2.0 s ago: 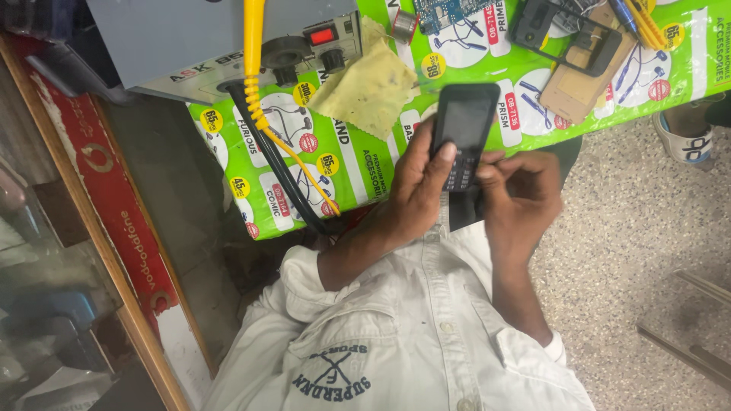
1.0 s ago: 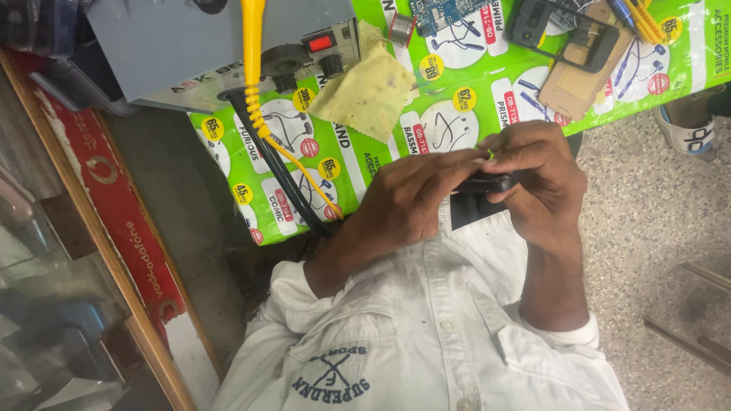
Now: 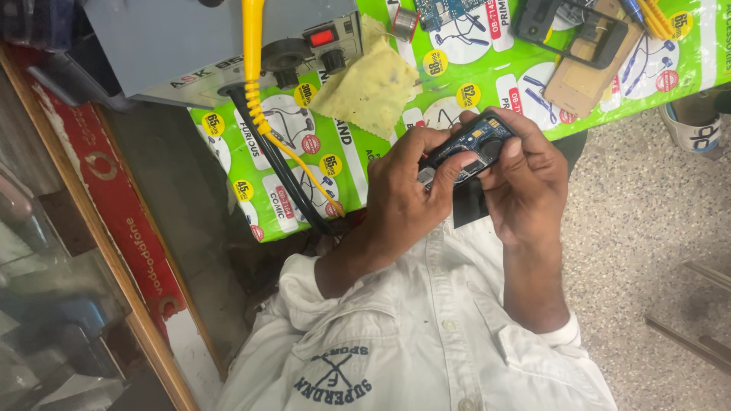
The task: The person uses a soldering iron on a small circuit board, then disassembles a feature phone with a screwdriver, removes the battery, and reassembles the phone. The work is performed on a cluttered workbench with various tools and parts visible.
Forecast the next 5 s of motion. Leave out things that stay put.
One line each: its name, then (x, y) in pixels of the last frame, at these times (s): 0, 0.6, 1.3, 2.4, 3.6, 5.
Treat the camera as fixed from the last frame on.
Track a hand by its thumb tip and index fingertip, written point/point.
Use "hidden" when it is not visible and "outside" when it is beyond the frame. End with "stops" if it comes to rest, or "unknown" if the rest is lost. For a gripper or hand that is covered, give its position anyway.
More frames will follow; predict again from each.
black feature phone: (463, 151) (469, 153) (465, 150) (430, 153) (470, 206) (429, 134)
left hand: (473, 154)/(447, 142) (467, 161)/(441, 156) (466, 147)/(443, 161) (446, 135)/(441, 108) (467, 210)/(478, 184) (438, 125)/(426, 88)
right hand: (516, 139)/(494, 110) (513, 148)/(496, 121) (495, 148)/(487, 120) (442, 189)/(445, 155) (492, 203)/(496, 178) (441, 178)/(440, 162)

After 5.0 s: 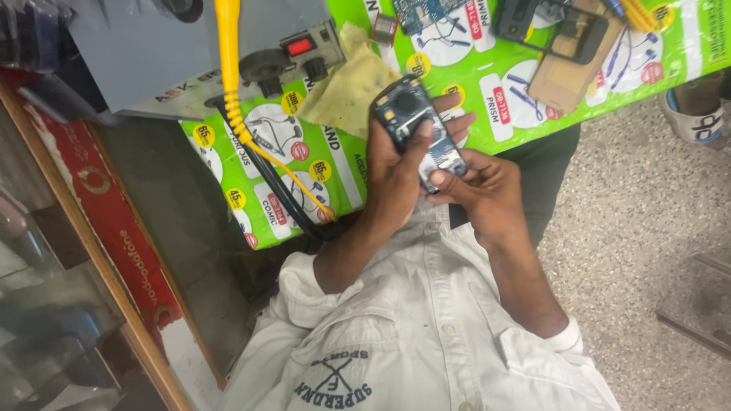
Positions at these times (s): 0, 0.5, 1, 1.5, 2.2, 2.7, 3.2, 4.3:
black feature phone: (419, 134) (392, 132) (400, 128) (426, 132) (433, 137) (433, 151) (444, 156) (421, 137)
black phone back housing frame: (551, 25) (551, 21) (597, 11) (429, 130) (433, 135) (429, 149) (440, 157) (419, 137)
left hand: (427, 123)/(414, 88) (400, 119)/(388, 80) (410, 119)/(390, 76) (380, 121)/(411, 73) (388, 124)/(417, 79) (410, 132)/(439, 112) (430, 149)/(443, 141) (404, 129)/(403, 92)
right hand: (435, 177)/(433, 161) (542, 75)/(564, 16) (565, 52)/outside (417, 150)/(454, 102) (419, 160)/(451, 115) (436, 163)/(473, 116) (456, 151)/(455, 129) (465, 162)/(462, 139)

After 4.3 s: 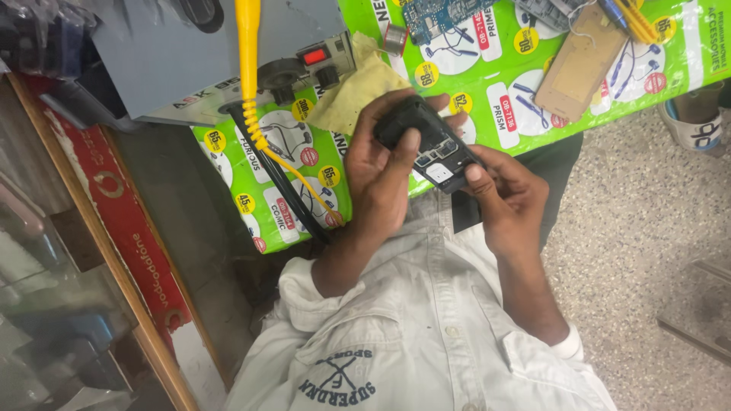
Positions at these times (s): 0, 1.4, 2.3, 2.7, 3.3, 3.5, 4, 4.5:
black feature phone: (427, 145) (445, 170) (430, 140) (429, 137) (419, 122) (401, 132) (438, 147) (444, 127)
black phone back housing frame: (427, 145) (445, 166) hidden hidden (424, 122) (401, 132) (438, 147) (444, 127)
left hand: (413, 137)/(411, 101) (442, 209)/(433, 160) (415, 129)/(407, 90) (411, 127)/(401, 87) (425, 147)/(448, 125) (388, 126)/(424, 110) (445, 154)/(432, 138) (434, 163)/(406, 111)
right hand: (470, 169)/(467, 147) (458, 188)/(482, 171) (470, 151)/(454, 136) (457, 160)/(446, 131) (433, 183)/(431, 149) (451, 177)/(443, 157) (514, 155)/(507, 139) (514, 155)/(507, 141)

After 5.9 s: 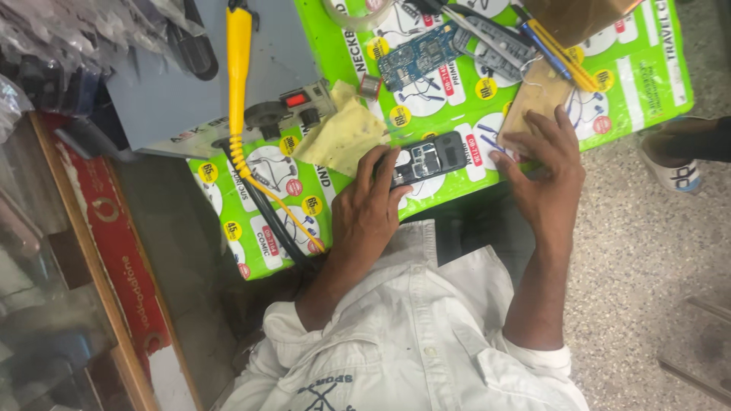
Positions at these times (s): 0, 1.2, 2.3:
tan phone back cover: (537, 105) (577, 101) (577, 101)
left hand: (409, 190)/(397, 150) (426, 189)/(391, 163) (422, 199)/(401, 158)
right hand: (500, 160)/(510, 140) (491, 85)/(498, 67) (471, 91)/(476, 65)

